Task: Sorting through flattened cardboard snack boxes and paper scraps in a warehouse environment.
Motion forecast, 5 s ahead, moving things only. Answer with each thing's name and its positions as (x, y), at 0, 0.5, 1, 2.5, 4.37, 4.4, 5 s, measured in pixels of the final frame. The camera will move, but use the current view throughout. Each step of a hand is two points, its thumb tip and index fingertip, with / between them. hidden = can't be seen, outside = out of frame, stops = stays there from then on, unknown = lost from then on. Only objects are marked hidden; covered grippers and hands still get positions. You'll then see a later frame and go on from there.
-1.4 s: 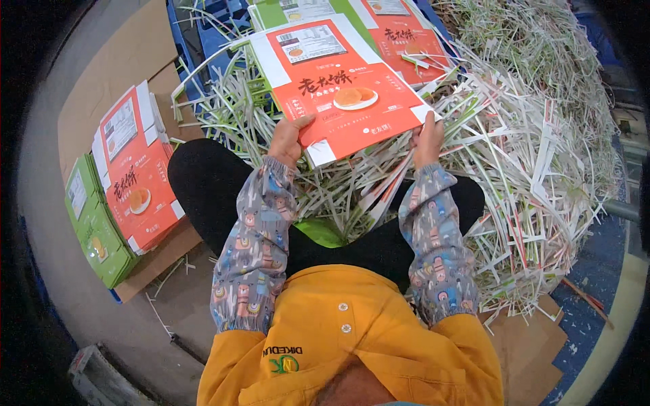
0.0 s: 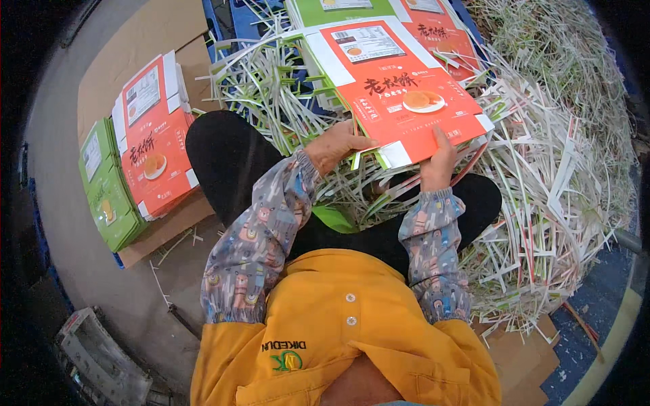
bunch of red flattened snack boxes: (392, 84) (403, 86) (397, 89) (437, 91) (353, 127) (356, 127) (319, 119)
long white cardboard trim strips: (266, 42) (267, 65) (261, 50) (287, 54) (325, 29) (329, 28) (338, 40)
left hand: (380, 139)/(383, 128) (345, 137)/(347, 135) (343, 99)/(349, 108) (285, 84)/(281, 88) (312, 159)/(315, 148) (314, 158)/(317, 148) (241, 136)/(250, 120)
right hand: (438, 127)/(434, 121) (464, 122)/(463, 114) (445, 133)/(444, 126) (498, 148)/(494, 139) (407, 118)/(417, 115) (405, 122)/(414, 120) (418, 125)/(418, 128)

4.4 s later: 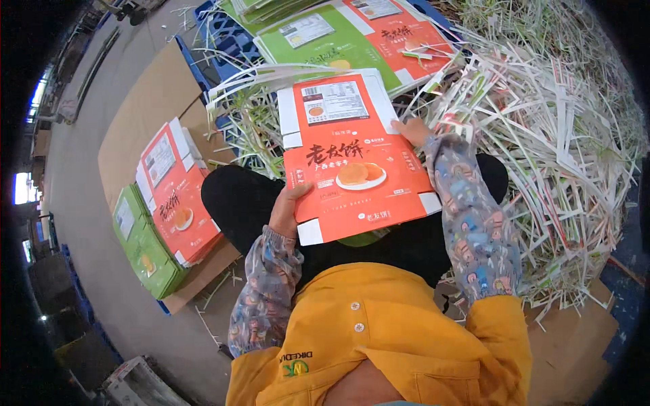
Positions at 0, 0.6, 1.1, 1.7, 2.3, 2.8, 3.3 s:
bunch of red flattened snack boxes: (343, 148) (301, 152) (203, 164) (145, 217) (159, 275) (129, 171) (143, 117)
long white cardboard trim strips: (289, 70) (302, 77) (414, 25) (336, 41) (296, 20) (538, 71) hidden
left hand: (307, 187)/(311, 177) (239, 183)/(246, 169) (117, 243)/(118, 214) (100, 307)/(94, 282) (117, 346)/(112, 331) (79, 238)/(82, 211) (49, 193)/(49, 151)
right hand: (392, 128)/(400, 124) (398, 128)/(401, 130) (473, 42)/(473, 41) (317, 80)/(314, 77) (334, 83)/(328, 76) (547, 2)/outside (493, 40)/(500, 16)

